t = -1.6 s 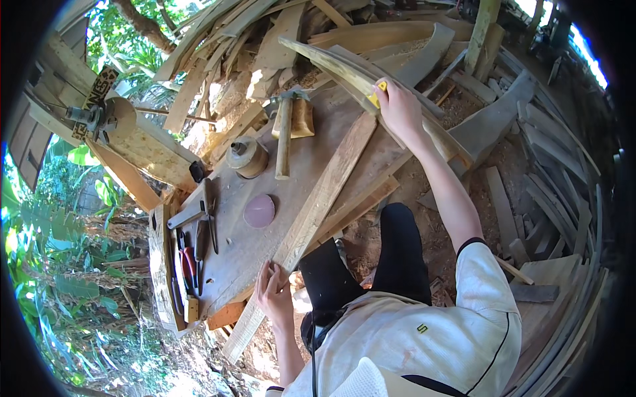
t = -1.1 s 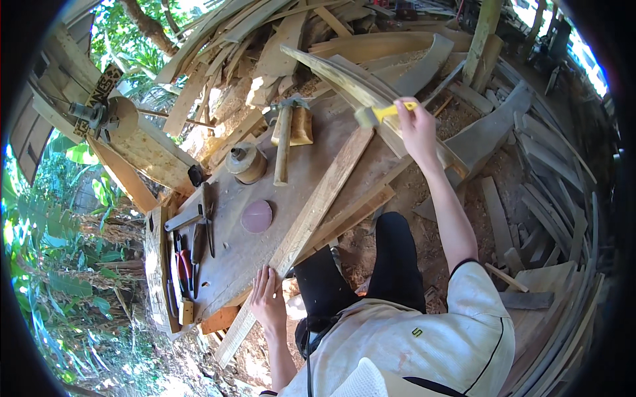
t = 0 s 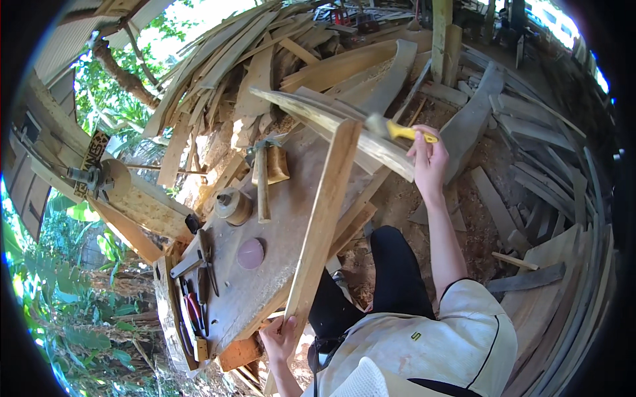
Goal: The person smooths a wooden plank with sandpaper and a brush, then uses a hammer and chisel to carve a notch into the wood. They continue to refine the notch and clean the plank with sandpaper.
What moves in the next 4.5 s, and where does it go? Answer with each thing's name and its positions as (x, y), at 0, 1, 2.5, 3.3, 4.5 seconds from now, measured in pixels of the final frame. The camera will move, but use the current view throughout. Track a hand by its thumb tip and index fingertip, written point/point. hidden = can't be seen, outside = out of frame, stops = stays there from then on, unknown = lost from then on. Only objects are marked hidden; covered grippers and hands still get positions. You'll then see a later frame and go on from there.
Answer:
yellow-handled paintbrush: (399, 131) (350, 178) (331, 233) (309, 213) (298, 183)
long wooden plank: (318, 238) (304, 210) (295, 220) (258, 236) (244, 232)
left hand: (291, 319)/(290, 327) (290, 302)/(287, 321) (290, 297)/(292, 313) (285, 306)/(281, 278) (264, 314)/(280, 281)
right hand: (426, 134)/(419, 129) (380, 172)/(374, 164) (359, 212)/(352, 208) (342, 202)/(331, 199) (322, 171)/(313, 172)

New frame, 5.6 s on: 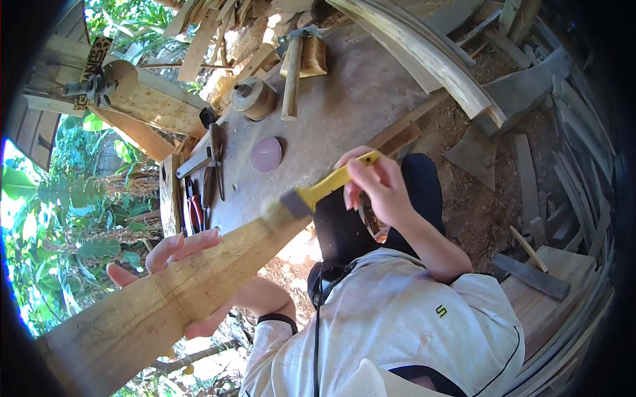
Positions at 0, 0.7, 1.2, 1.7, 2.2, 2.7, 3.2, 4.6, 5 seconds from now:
yellow-handled paintbrush: (318, 192) (334, 167) (346, 151) (350, 144) (349, 147) (334, 161) (330, 139) (363, 112) (339, 134)
long wooden plank: (204, 281) (214, 283) (221, 266) (213, 248) (242, 232) (250, 245) (249, 240) (262, 188) (304, 181)
left hand: (174, 339)/(109, 269) (200, 367)/(121, 319) (211, 356)/(133, 318) (189, 323)/(142, 267) (202, 325)/(201, 266) (226, 259)/(239, 235) (226, 262)/(241, 237) (206, 224)/(213, 186) (264, 204)/(302, 210)
right hand: (343, 170)/(335, 174) (361, 151)/(352, 154) (374, 141)/(364, 143) (382, 134)/(371, 134) (394, 126)/(382, 126) (370, 130)/(362, 133) (356, 108)/(351, 116) (387, 105)/(381, 106) (359, 117)/(357, 117)

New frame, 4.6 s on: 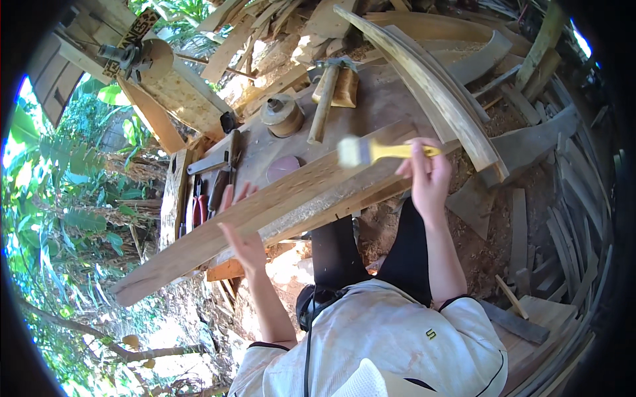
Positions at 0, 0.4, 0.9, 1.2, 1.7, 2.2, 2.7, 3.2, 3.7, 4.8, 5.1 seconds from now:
yellow-handled paintbrush: (386, 151) (361, 167) (296, 215) (274, 223) (226, 257) (264, 222) (358, 182) (428, 134) (433, 125) (243, 201) (243, 201)
long wooden plank: (270, 203) (307, 205) stops
left hand: (217, 226)/(229, 191) (272, 219)/(306, 232) (275, 232)/(309, 244) (279, 239)/(299, 238) (292, 239)/(302, 235) (284, 239)/(298, 238) (277, 239)/(299, 238) (275, 238)/(300, 236) (276, 236)/(299, 235) (290, 244)/(314, 249) (285, 246)/(308, 249)
right hand: (408, 148)/(402, 149) (381, 155)/(378, 155) (297, 194)/(302, 193) (263, 211)/(267, 207) (210, 253)/(212, 249) (261, 216)/(262, 212) (382, 169)/(378, 166) (431, 142)/(429, 139) (439, 129)/(438, 125) (316, 143)/(327, 136) (311, 109)/(343, 96)

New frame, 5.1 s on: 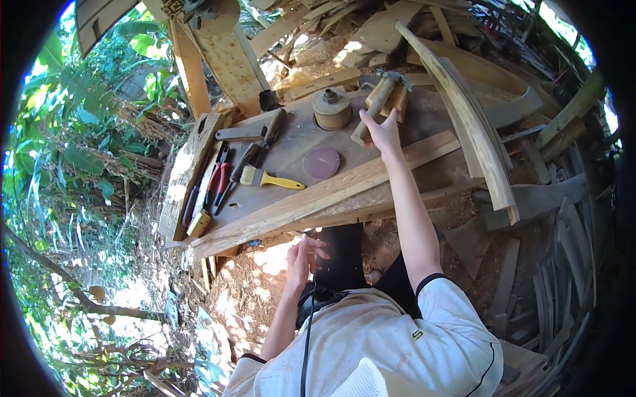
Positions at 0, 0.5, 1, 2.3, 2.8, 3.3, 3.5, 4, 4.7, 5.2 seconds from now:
claw hammer with wooden handle: (378, 103) (442, 110) (454, 233) (451, 274) (447, 280) (448, 289) (460, 289) (475, 284) (472, 297) (463, 287)
wooden-handled chisel: (270, 136) (270, 136) (277, 123) (408, 125) (432, 135) (437, 199) (436, 204) (436, 207) (430, 195) (432, 192)
left hand: (302, 235)/(323, 244) (282, 192)/(293, 195) (283, 123)/(271, 118) (416, 101)/(410, 100) (451, 142)/(442, 140) (461, 222)/(449, 214) (466, 228)/(448, 218) (452, 231)/(447, 223) (445, 211)/(444, 208) (451, 209)/(449, 203)
right hand: (365, 112)/(393, 110) (426, 145)/(421, 128) (435, 250)/(434, 240) (432, 286)/(433, 279) (429, 292)/(431, 284) (439, 299)/(436, 290) (447, 295)/(449, 283) (466, 300)/(457, 284) (458, 305)/(457, 287) (451, 293)/(445, 281)

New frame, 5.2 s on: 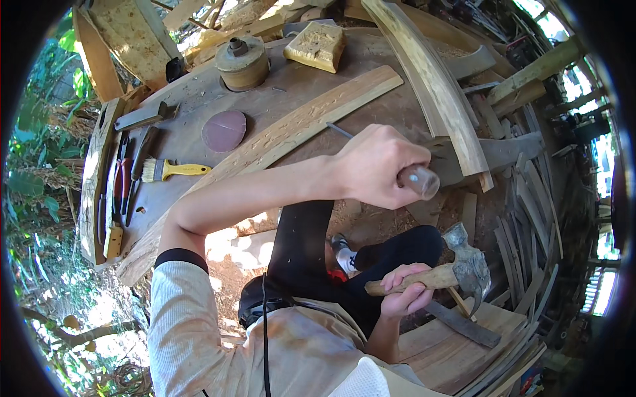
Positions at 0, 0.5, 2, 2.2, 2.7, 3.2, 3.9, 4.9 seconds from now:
claw hammer with wooden handle: (435, 278) (438, 272) (419, 275) (416, 264) (408, 254) (406, 262) (409, 271) (409, 276)
wooden-handled chisel: (383, 159) (366, 65) (365, 161) (363, 162) (359, 155) (359, 162) (358, 165) (338, 13)
left hand: (412, 180)/(409, 173) (409, 90)/(387, 88) (387, 190)/(391, 181) (385, 190)/(388, 183) (382, 184)/(384, 175) (383, 190)/(384, 182) (391, 222)/(374, 187) (369, 40)/(339, 12)
right hand: (421, 285)/(410, 266) (430, 279)/(416, 265) (402, 284)/(396, 276) (397, 272)/(390, 266) (388, 266)/(390, 256) (385, 271)/(382, 261) (398, 274)/(396, 259) (399, 276)/(395, 273)

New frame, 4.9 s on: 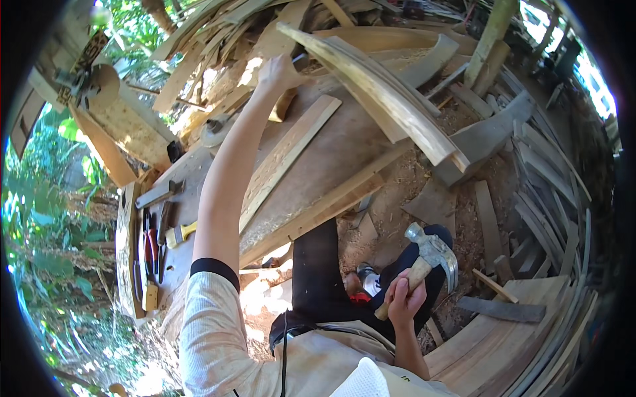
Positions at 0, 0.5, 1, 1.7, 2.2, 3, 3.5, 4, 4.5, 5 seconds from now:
claw hammer with wooden handle: (413, 276) (428, 284) (429, 282) (436, 284) (432, 284) (434, 283) (433, 284) (430, 283) stops
wooden-handled chisel: (282, 69) (265, 84) (347, 53) (363, 62) (359, 64) (358, 63) (350, 70) (349, 77) (351, 77) (364, 114)
chunky yellowish wooden block: (282, 103) (273, 106) (362, 73) (390, 81) (396, 82) (394, 76) (390, 79) (389, 79) (392, 80) (386, 78)
left hand: (314, 82)/(284, 67) (288, 99)/(265, 85) (376, 78)/(369, 58) (396, 88)/(375, 69) (398, 88)/(376, 73) (395, 87)/(377, 67) (389, 88)/(366, 62) (387, 92)/(366, 67) (390, 90)/(368, 64) (393, 119)/(388, 105)
right hand: (402, 279)/(400, 277) (418, 287)/(414, 286) (419, 285)/(416, 283) (428, 286)/(423, 284) (422, 287)/(417, 285) (426, 286)/(421, 284) (424, 287)/(418, 286) stops

